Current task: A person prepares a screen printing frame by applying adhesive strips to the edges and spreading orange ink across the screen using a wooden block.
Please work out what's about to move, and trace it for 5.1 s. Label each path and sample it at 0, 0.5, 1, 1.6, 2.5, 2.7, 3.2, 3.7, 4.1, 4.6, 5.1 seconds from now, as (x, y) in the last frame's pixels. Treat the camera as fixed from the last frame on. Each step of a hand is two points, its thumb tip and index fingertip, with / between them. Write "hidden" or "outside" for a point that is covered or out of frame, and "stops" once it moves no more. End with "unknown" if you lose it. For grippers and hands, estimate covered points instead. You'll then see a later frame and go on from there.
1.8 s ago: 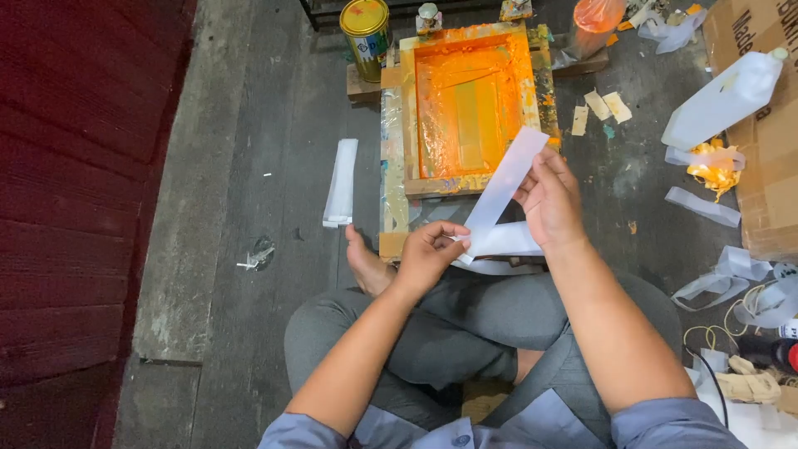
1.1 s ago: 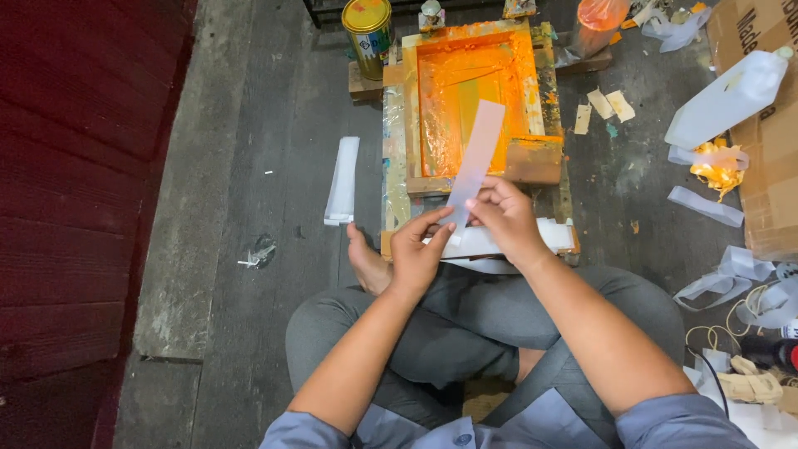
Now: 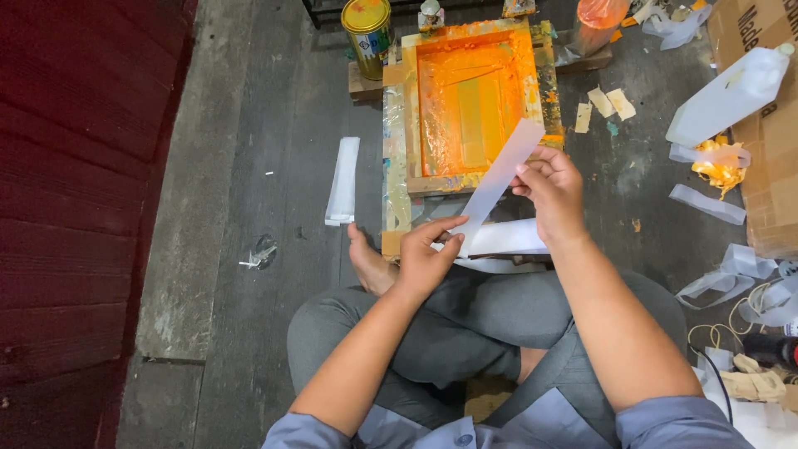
translucent plastic strip: (496, 182) (484, 179) (465, 201) (461, 242) (487, 144) (491, 143) (485, 150) (489, 147) (488, 146) (494, 172) (494, 172)
wooden screen printing frame with orange ink: (471, 107) (471, 107) (478, 109) (479, 90) (473, 60) (473, 61) (472, 65) (472, 66) (473, 66) (475, 73) (472, 98)
wooden block squeegee: (549, 145) (549, 145) (550, 173) (602, 152) (655, 31) (675, 25) (652, 51) (657, 52) (666, 52) (645, 70) (569, 143)
left hand: (462, 239)/(464, 219) (452, 236)/(459, 213) (438, 235)/(440, 209) (422, 259)/(419, 229) (466, 187)/(464, 164) (470, 187)/(458, 168) (477, 222)/(468, 200) (485, 209)/(472, 191) (483, 209)/(471, 190) (442, 212)/(441, 189) (405, 198)/(392, 183)
right hand: (520, 167)/(528, 152) (527, 173)/(526, 143) (514, 191)/(515, 161) (513, 148)/(518, 124) (511, 97)/(526, 91) (510, 101)/(524, 93) (510, 103)/(525, 95) (510, 104)/(525, 98) (510, 105)/(524, 99) (510, 120)/(527, 100) (514, 170)/(516, 134)

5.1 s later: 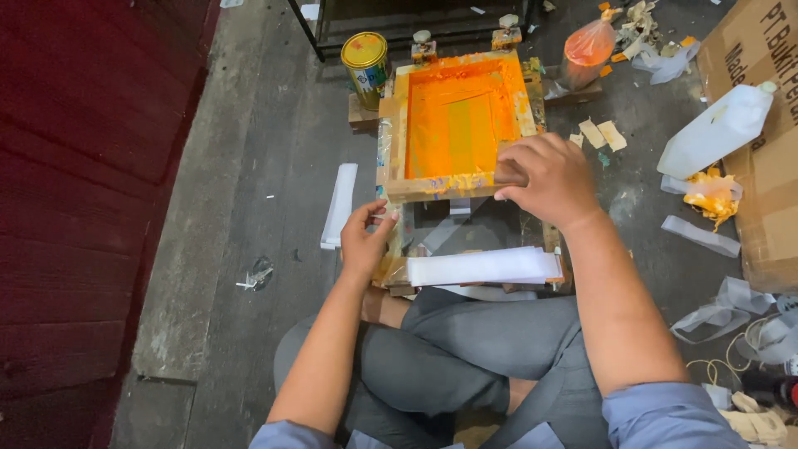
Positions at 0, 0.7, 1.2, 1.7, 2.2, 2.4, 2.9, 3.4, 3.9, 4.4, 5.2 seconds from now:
wooden block squeegee: (514, 162) (518, 168) (443, 139) (453, 188) (445, 120) (442, 135) (443, 182) (443, 132) (446, 184) (443, 129) (445, 123)
right hand: (501, 193)/(502, 158) (517, 176)/(509, 167) (445, 144)/(438, 141) (465, 193)/(461, 198) (453, 133)/(436, 130) (450, 148)/(438, 143) (452, 192)/(455, 193) (454, 146)/(442, 137) (461, 189)/(454, 192) (453, 145)/(442, 136) (458, 150)/(447, 141)

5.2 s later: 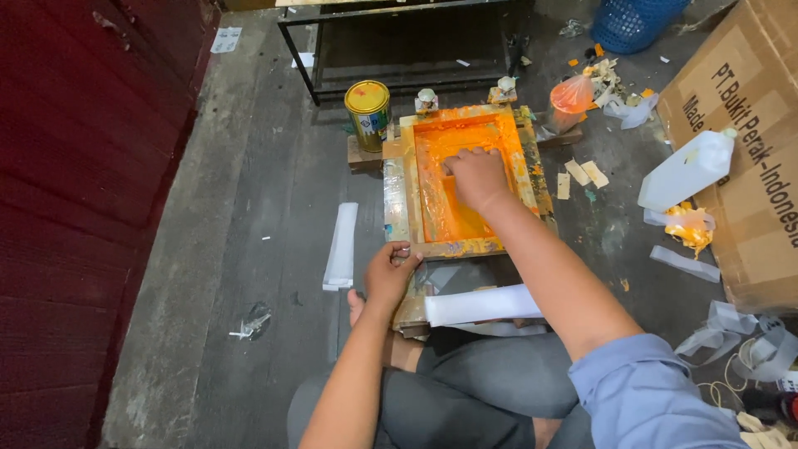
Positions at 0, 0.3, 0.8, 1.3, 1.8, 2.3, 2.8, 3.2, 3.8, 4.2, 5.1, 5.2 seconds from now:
translucent plastic strip: hidden hidden hidden hidden hidden hidden (497, 234) (497, 234) (507, 209) (515, 214) (517, 238) (511, 231)
wooden screen printing frame with orange ink: (466, 180) (466, 180) (466, 180) (466, 180) (466, 180) (469, 176) (473, 165) (473, 149) (478, 141) (480, 140) (480, 166) (479, 168)
wooden block squeegee: (453, 166) (457, 176) (478, 240) (553, 212) (559, 221) (543, 223) (583, 195) (602, 162) (635, 143) (651, 140) (591, 210) (577, 220)
left hand: (424, 257)/(413, 249) (424, 255)/(412, 248) (422, 254)/(411, 247) (424, 263)/(412, 248) (426, 262)/(416, 245) (424, 260)/(413, 243) (402, 239)/(410, 246) (414, 252)/(412, 251) (473, 243)/(470, 235) (466, 254)/(468, 245) (421, 261)/(418, 253) (421, 259)/(417, 249)
right hand: (466, 190)/(455, 182) (466, 191)/(456, 184) (476, 232)/(469, 228) (549, 218)/(531, 200) (536, 243)/(521, 216) (525, 253)/(519, 214) (536, 230)/(535, 202) (537, 195)/(544, 167) (534, 183)/(541, 155) (538, 179)/(546, 152) (533, 241)/(538, 211) (532, 246)/(530, 211)

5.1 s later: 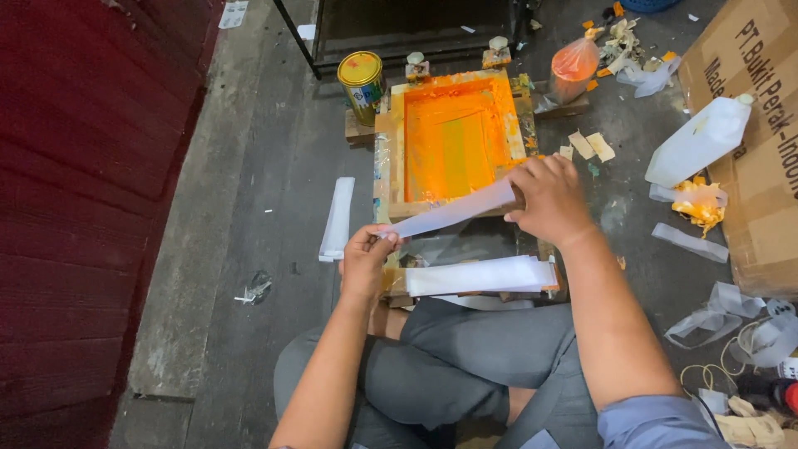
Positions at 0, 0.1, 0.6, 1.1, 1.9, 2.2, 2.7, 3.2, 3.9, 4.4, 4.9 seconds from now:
translucent plastic strip: (449, 212) (445, 205) (427, 176) (437, 184) (444, 189) (440, 191) (432, 200) (442, 193) (444, 192) (448, 187) (441, 195)
wooden block squeegee: (514, 182) (511, 194) (520, 200) stops
left hand: (394, 238)/(391, 230) (394, 236)/(391, 226) (398, 231)/(392, 225) (417, 238)/(410, 232) (407, 235)/(402, 231) (395, 230)/(391, 225) (384, 231)/(383, 223) (389, 229)/(387, 218) (401, 232)/(397, 223) (407, 234)/(401, 228) (410, 234)/(403, 229)
right hand: (510, 219)/(513, 188) (511, 224)/(509, 188) (450, 226)/(455, 201) (420, 220)/(425, 228) (489, 172)/(494, 172) (492, 172)/(495, 160) (494, 173)/(490, 167) (492, 178)/(495, 160) (493, 174)/(497, 160) (469, 187)/(474, 181) (424, 225)/(431, 212)

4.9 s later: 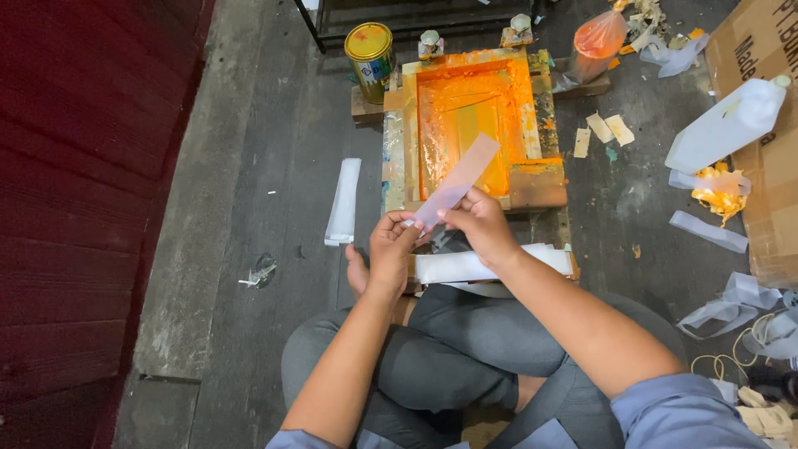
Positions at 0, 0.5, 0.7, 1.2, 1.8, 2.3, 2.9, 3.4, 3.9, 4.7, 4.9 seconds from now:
translucent plastic strip: (458, 182) (462, 182) (445, 178) (361, 199) (350, 205) (350, 212) (343, 201) stops
translucent plastic strip: hidden hidden hidden hidden hidden hidden hidden (491, 262) (480, 260) (468, 212) (469, 206)
left hand: (421, 222)/(414, 216) (412, 224)/(405, 215) (398, 225)/(391, 216) (358, 249)/(354, 239) (350, 247)/(352, 235) (354, 247)/(352, 236) (357, 224)/(356, 225) (448, 277)/(446, 253) (446, 272)/(443, 248) (417, 241)/(422, 236) (414, 244)/(416, 231)
right hand: (437, 214)/(444, 200) (504, 160)/(510, 159) (489, 152)/(495, 155) (373, 166)/(373, 162) (361, 176)/(360, 171) (337, 191)/(362, 179) (384, 242)/(377, 228) (505, 256)/(501, 241) (501, 264)/(497, 248) (510, 198)/(511, 193) (514, 186)/(517, 182)

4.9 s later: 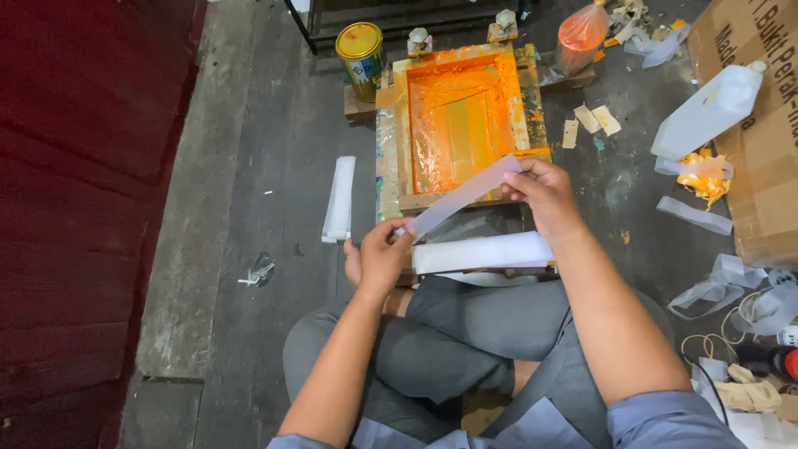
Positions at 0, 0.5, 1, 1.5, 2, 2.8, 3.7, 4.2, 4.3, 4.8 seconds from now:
translucent plastic strip: (463, 197) (467, 186) (453, 186) (467, 183) (470, 188) (466, 184) (461, 185) (467, 192) (469, 188) (473, 178)
left hand: (410, 236)/(411, 223) (423, 234)/(419, 224) (424, 233)/(418, 225) (427, 235)/(420, 227) (427, 237)/(422, 229) (416, 229)/(413, 223) (411, 227)/(406, 221) (411, 227)/(408, 226) (411, 230)/(412, 227) (419, 232)/(416, 217)
right hand: (506, 176)/(508, 172) (452, 211)/(457, 195) (438, 223)/(443, 215) (469, 192)/(473, 187) (503, 167)/(508, 167) (513, 162)/(517, 160) (516, 163)/(519, 160) (528, 156)/(515, 145) (518, 162)/(514, 144) (501, 174)/(506, 152)

